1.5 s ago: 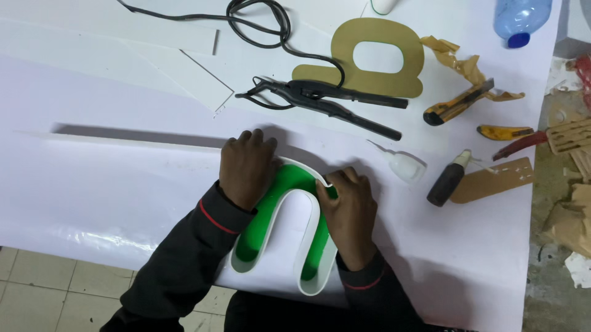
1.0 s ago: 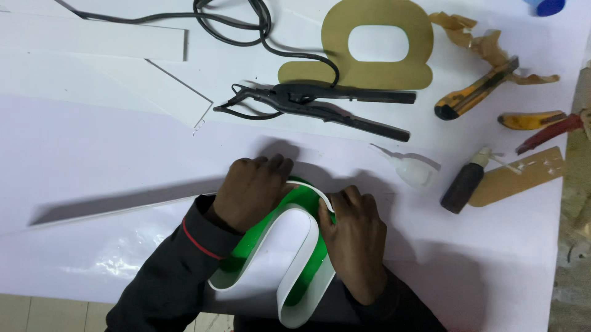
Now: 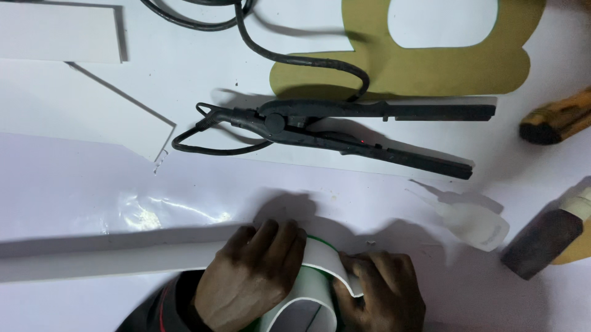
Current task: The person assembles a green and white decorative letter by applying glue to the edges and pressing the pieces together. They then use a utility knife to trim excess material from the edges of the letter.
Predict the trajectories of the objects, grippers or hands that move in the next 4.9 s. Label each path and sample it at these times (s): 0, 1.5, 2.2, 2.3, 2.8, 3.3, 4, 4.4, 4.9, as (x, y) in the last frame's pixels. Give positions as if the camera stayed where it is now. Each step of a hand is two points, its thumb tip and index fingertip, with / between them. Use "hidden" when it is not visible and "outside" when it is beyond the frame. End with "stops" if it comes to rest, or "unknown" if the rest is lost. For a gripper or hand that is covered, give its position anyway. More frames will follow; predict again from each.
green and white letter with edge strip: (309, 290) (314, 290) (314, 298) (313, 284) (301, 279) (305, 280) (311, 276) (315, 271) (315, 268)
translucent white glue bottle: (473, 223) (473, 223) (463, 230) (485, 270) (358, 302) (340, 319) (447, 266) (429, 199) (421, 195)
dark brown spray bottle: (543, 242) (543, 242) (543, 242) (543, 242) (543, 242) (543, 242) (543, 242) (543, 242) outside
left hand: (288, 246)/(292, 236) (293, 245)/(302, 236) (288, 237)/(293, 233) (292, 229)/(295, 214) (301, 222)/(299, 210) (300, 216)/(300, 211) (299, 221)/(300, 210) (300, 228)/(302, 207) (299, 224)/(299, 203)
right hand: (336, 268)/(342, 261) (344, 285)/(356, 258) (470, 257)/(478, 225) (460, 284)/(500, 269) (337, 313)/(361, 306) (317, 319)/(336, 330) (428, 275)/(475, 278) (415, 227)/(463, 216) outside/(495, 327)

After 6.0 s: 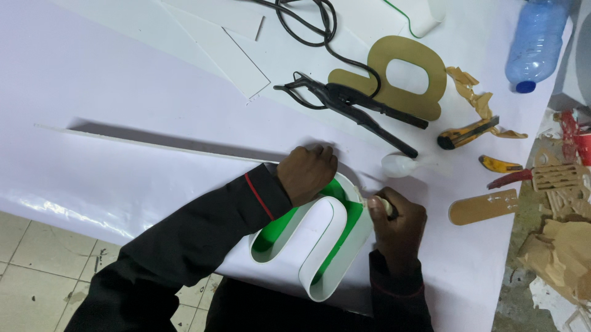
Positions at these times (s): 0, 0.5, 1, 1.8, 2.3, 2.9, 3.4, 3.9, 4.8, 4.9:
green and white letter with edge strip: (316, 219) (320, 221) (322, 218) (324, 195) (321, 196) (317, 194) (316, 203) (320, 211) (333, 200) (332, 200)
dark brown spray bottle: (388, 209) (417, 211) (418, 217) stops
left hand: (316, 188)/(324, 166) (323, 169)/(322, 166) (317, 181)/(324, 166) (328, 153)/(335, 145) (328, 156)/(336, 147) (303, 147)/(304, 144) (315, 148)/(316, 145) (326, 169)/(330, 167) (325, 176)/(334, 160) (324, 177)/(332, 165)
right hand: (370, 195)/(373, 207) (423, 206)/(430, 206) (367, 187)/(363, 181) (387, 172)/(374, 171) (360, 167)/(364, 167) (364, 167)/(362, 167) (372, 195)/(359, 181) (379, 223)/(365, 220) (357, 214)/(351, 208) (356, 214)/(351, 208)

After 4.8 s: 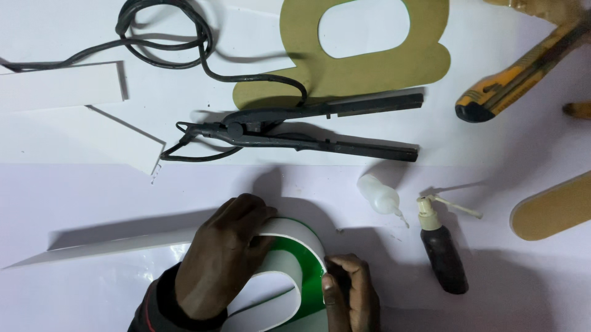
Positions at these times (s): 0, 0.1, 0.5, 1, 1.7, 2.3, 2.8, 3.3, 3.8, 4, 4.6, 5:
green and white letter with edge strip: (286, 272) (287, 272) (286, 271) (282, 281) (289, 255) (300, 239) (304, 237) (293, 251) (290, 256) (287, 259) (291, 256) (291, 251)
translucent white glue bottle: (380, 195) (380, 195) (380, 195) (380, 195) (376, 195) (383, 283) (333, 273) (326, 268) (318, 260) (322, 266) (362, 181) (355, 180)
dark brown spray bottle: (442, 255) (442, 255) (442, 255) (442, 255) (442, 255) (442, 255) (442, 255) (442, 255) (442, 255) (442, 255) (442, 255) (433, 243)
left hand: (269, 242)/(276, 213) (269, 242)/(275, 222) (272, 234)/(273, 226) (273, 237)/(273, 226) (275, 202)/(270, 195) (276, 183)/(282, 182) (279, 176)/(285, 175) (273, 195)/(277, 190) (274, 199)/(272, 194) (273, 201)/(270, 195) (273, 202)/(271, 194) (276, 199)/(272, 190)
right hand: (327, 280)/(327, 263) (328, 279)/(327, 262) (328, 278)/(325, 271) (331, 276)/(328, 272) (336, 233)/(393, 216) (355, 325)/(378, 307) (293, 300)/(310, 301) (290, 292)/(309, 292) (284, 291)/(304, 284) (288, 294)/(307, 291) (341, 219)/(373, 196) (406, 243)/(444, 232)

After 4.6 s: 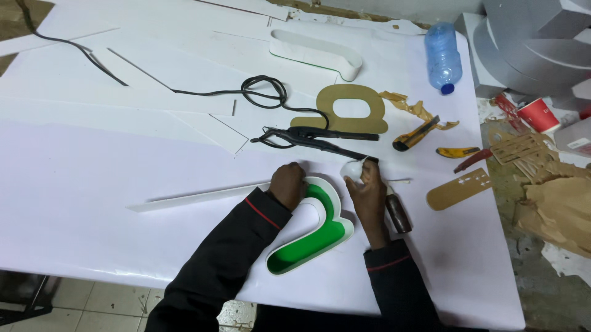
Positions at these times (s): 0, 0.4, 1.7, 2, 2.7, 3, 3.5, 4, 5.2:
dark brown spray bottle: (396, 211) (392, 204) (348, 195) (389, 205) (394, 203) stops
left hand: (302, 182)/(301, 178) (302, 183)/(300, 178) (302, 183)/(299, 180) (301, 185)/(298, 180) (303, 184)/(299, 181) (314, 188)/(315, 180) (319, 185)/(318, 179) (319, 185)/(318, 180) (287, 180)/(289, 178)
right hand: (346, 178)/(362, 164) (379, 202)/(397, 197) (336, 197)/(342, 193) (370, 192)/(386, 195) (318, 258)/(332, 236) (303, 255)/(330, 245) (343, 183)/(339, 186) (334, 180)/(335, 184) (336, 182)/(337, 186)

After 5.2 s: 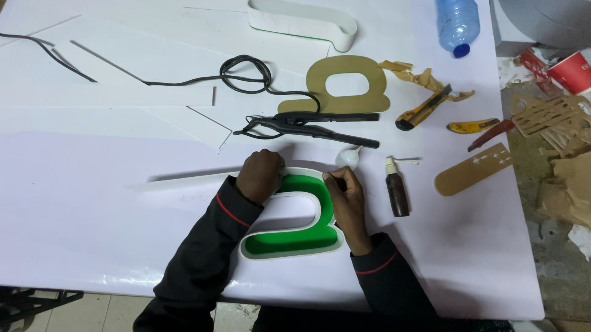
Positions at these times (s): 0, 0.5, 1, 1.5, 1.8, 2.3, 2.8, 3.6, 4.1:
green and white letter with edge strip: (295, 212) (297, 198) (299, 186) (300, 189) (293, 203) (293, 234) (300, 225) stops
left hand: (275, 174)/(277, 172) (283, 162)/(287, 157) (287, 161)/(296, 152) (289, 160)/(296, 152) (287, 157)/(292, 155) (290, 194)/(298, 191) (304, 197)/(303, 189) (310, 189)/(306, 186) (299, 195)/(309, 187)
right hand: (327, 175)/(329, 180) (341, 171)/(331, 165) (338, 204)/(343, 169) (339, 204)/(343, 172) (336, 194)/(332, 182) (326, 226)/(336, 221) (327, 227)/(336, 231) stops

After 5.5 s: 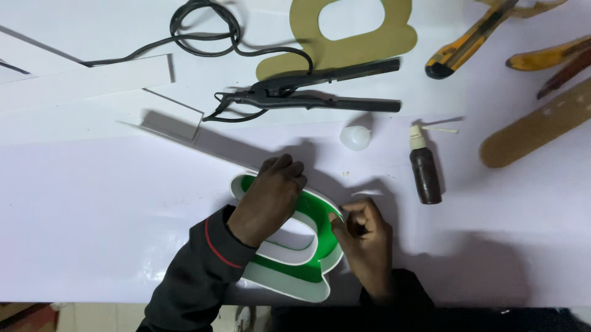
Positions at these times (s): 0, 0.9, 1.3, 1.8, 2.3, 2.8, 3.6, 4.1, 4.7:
green and white letter with edge strip: (294, 235) (307, 210) (309, 209) (305, 214) (304, 215) (302, 217) (296, 216) (292, 214) (290, 209)
translucent white glue bottle: (356, 137) (398, 243) (349, 246) (341, 234) (338, 239) (390, 235) (372, 150) stops
dark brown spray bottle: (425, 172) (425, 172) (425, 172) (425, 172) (425, 172) (425, 172) (421, 161) (367, 244) (357, 216)
left hand: (290, 193)/(297, 194) (302, 162)/(308, 167) (304, 161)/(312, 166) (304, 166)/(310, 172) (303, 164)/(308, 173) (299, 166)/(305, 175) (293, 175)/(298, 170) (282, 165)/(288, 170) (279, 165)/(285, 163)
right hand: (339, 219)/(349, 218) (370, 252)/(391, 237) (332, 251)/(336, 242) (331, 245)/(324, 232) (328, 247)/(317, 236) (355, 241)/(370, 230) (402, 172)/(440, 154) (361, 236)/(373, 264) (330, 210)/(344, 222)

